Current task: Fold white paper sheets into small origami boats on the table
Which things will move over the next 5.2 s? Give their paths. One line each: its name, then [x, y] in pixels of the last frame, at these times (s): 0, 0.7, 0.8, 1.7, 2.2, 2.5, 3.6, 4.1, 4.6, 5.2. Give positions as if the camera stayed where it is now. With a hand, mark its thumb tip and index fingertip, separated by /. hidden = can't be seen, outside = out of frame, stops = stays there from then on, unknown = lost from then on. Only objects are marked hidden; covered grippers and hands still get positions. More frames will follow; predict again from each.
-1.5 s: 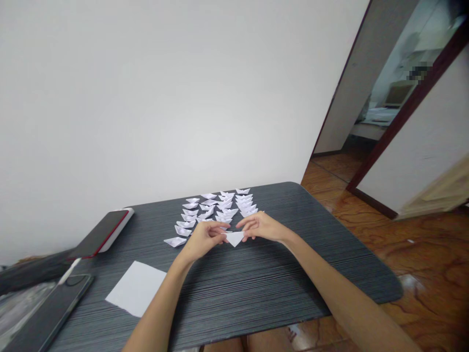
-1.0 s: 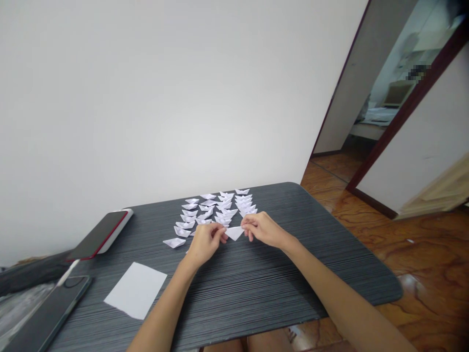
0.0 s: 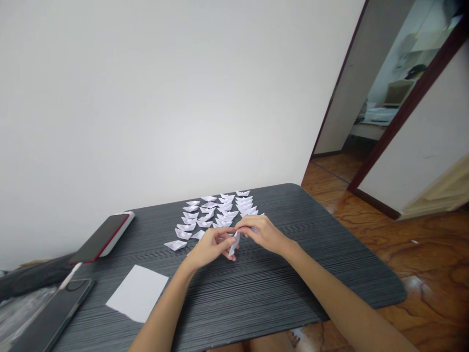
partly folded white paper: [234, 242] [238, 234] [237, 230] [233, 222] [233, 222] [234, 225] [229, 229] [230, 232] [231, 226] [228, 224]
left hand: [238, 239]/[241, 231] [239, 236]/[242, 227] [236, 231]/[237, 221] [236, 233]/[237, 231] [234, 230]/[234, 239] [236, 231]/[235, 240] [235, 228]/[232, 236] [229, 223]/[231, 242] [234, 227]/[229, 241] [230, 225]/[222, 215]
right hand: [240, 228]/[235, 232] [239, 229]/[232, 220] [241, 227]/[234, 218] [237, 231]/[235, 234] [237, 228]/[235, 214] [238, 223]/[236, 217] [234, 234]/[235, 240] [233, 235]/[236, 244] [234, 228]/[240, 240] [234, 226]/[236, 240]

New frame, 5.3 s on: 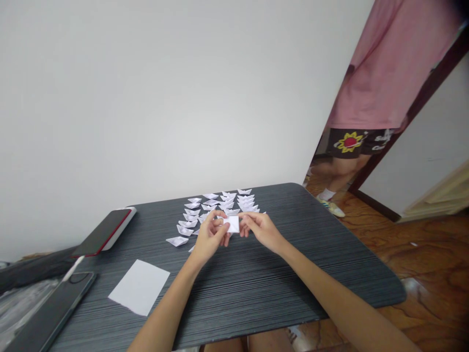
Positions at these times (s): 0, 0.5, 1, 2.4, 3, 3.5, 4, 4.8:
left hand: [232, 224]/[227, 218] [236, 230]/[235, 223] [233, 225]/[234, 225] [233, 226]/[233, 218] [232, 224]/[229, 222] [234, 226]/[231, 226] [236, 226]/[231, 227] [234, 224]/[238, 227]
right hand: [241, 218]/[235, 223] [240, 224]/[237, 222] [237, 230]/[234, 224] [241, 221]/[244, 214] [243, 217]/[246, 212] [240, 221]/[240, 217] stops

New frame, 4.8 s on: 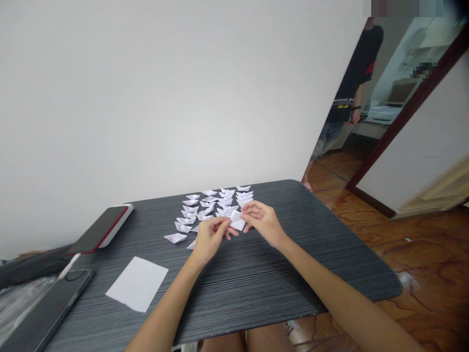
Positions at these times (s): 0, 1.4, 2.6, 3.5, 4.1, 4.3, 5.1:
left hand: [233, 221]/[237, 224] [229, 222]/[235, 223] [233, 224]/[233, 215] [237, 227]/[239, 233] [231, 224]/[235, 225] [230, 226]/[234, 225] [221, 218]/[227, 221]

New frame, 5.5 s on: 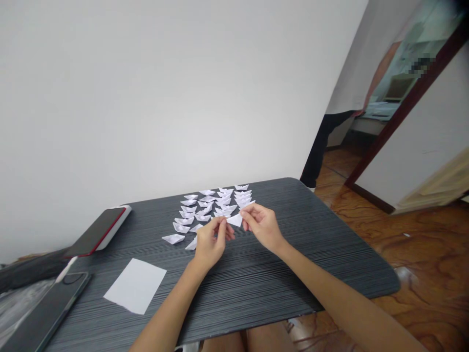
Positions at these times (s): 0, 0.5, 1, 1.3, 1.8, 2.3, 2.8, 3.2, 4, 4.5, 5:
left hand: [227, 222]/[231, 225] [221, 214]/[227, 220] [226, 218]/[225, 216] [228, 220]/[228, 219] [231, 220]/[231, 218] [230, 223]/[233, 224] [229, 221]/[230, 215] [229, 223]/[230, 218] [227, 224]/[230, 222] [226, 223]/[228, 222] [229, 220]/[228, 220]
right hand: [240, 212]/[242, 217] [243, 211]/[242, 214] [236, 219]/[233, 214] [233, 223]/[232, 216] [238, 220]/[233, 220] [234, 228]/[233, 227] [237, 222]/[237, 210] [237, 223]/[237, 215] [239, 230]/[235, 215] [238, 223]/[239, 219] [241, 216]/[246, 219]

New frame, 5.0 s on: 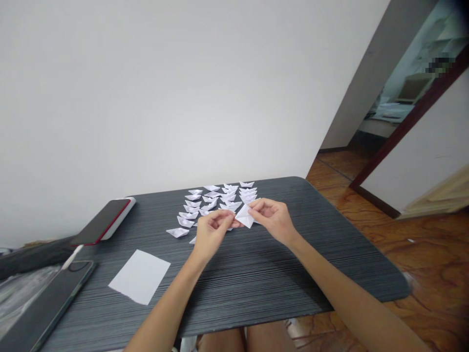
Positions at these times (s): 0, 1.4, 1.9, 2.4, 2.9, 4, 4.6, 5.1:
left hand: [236, 216]/[235, 216] [241, 222]/[242, 223] [244, 221]/[243, 224] [241, 219]/[240, 223] [244, 222]/[241, 227] [234, 219]/[236, 217] [236, 221]/[238, 221] [237, 221]/[239, 216]
right hand: [248, 212]/[253, 215] [249, 213]/[256, 212] [246, 215]/[246, 208] [246, 214]/[247, 222] [242, 216]/[244, 224] [244, 215]/[242, 219] [253, 218]/[246, 220] [248, 216]/[244, 214]

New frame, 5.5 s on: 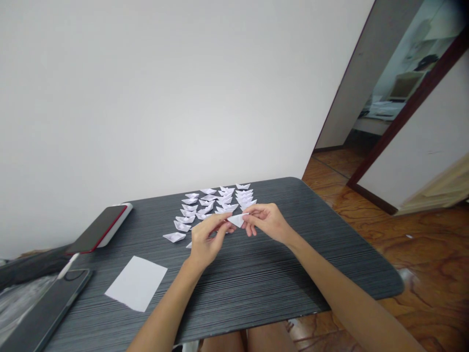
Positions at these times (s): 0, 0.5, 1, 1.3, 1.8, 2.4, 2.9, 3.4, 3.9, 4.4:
left hand: [228, 225]/[232, 214] [230, 226]/[234, 222] [226, 217]/[231, 222] [231, 219]/[233, 225] [234, 224]/[235, 234] [234, 220]/[234, 232] [237, 229]/[239, 235] [233, 226]/[236, 239] [238, 229]/[243, 226] [237, 228]/[241, 220]
right hand: [242, 217]/[241, 220] [239, 223]/[233, 225] [240, 224]/[229, 219] [242, 225]/[231, 221] [244, 227]/[232, 227] [239, 222]/[236, 221] [238, 225]/[238, 226] [241, 219]/[241, 228] [237, 226]/[231, 219] [237, 224]/[229, 221]

